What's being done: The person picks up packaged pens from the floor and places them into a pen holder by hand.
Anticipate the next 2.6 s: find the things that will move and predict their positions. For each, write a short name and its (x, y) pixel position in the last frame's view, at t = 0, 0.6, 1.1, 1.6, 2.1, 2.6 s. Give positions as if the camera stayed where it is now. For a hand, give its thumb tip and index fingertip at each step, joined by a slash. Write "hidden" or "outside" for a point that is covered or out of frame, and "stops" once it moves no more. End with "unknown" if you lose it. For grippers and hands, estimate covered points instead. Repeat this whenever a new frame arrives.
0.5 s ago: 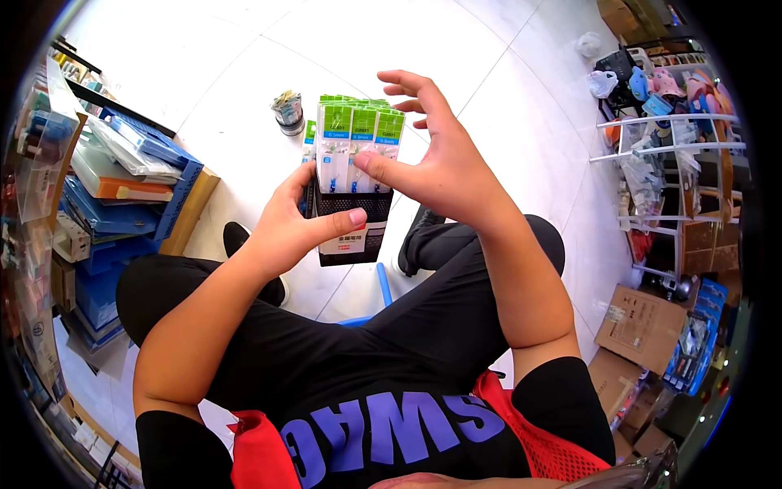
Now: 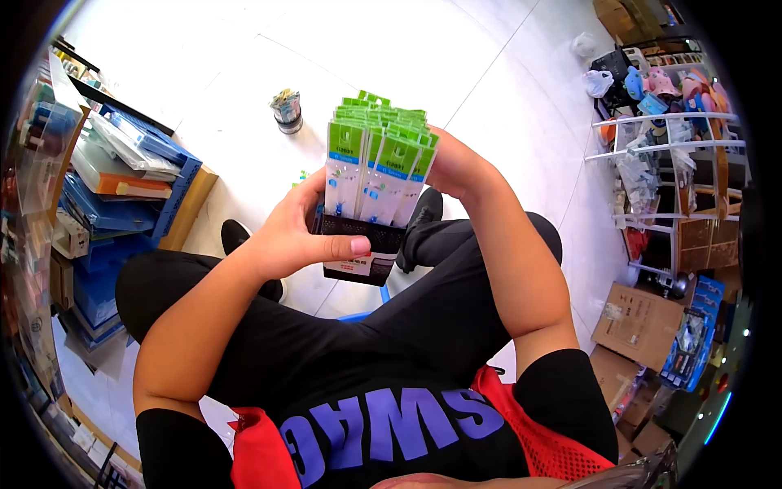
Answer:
black mesh pen holder with packaged pens: (367, 226) (354, 211) (359, 218) (326, 179) (338, 192) (343, 197)
packaged pen with green top: hidden hidden hidden (433, 90) (409, 106) (395, 118)
left hand: (368, 247)/(363, 176) (361, 224)/(350, 169) (369, 232)/(353, 175) (342, 180)/(320, 159) (352, 194)/(333, 168) (359, 203)/(336, 168)
right hand: (388, 117)/(361, 135) (363, 121)/(351, 125) (365, 128)/(353, 132) (466, 68)/(457, 72) (430, 88)/(424, 78) (413, 96)/(409, 92)

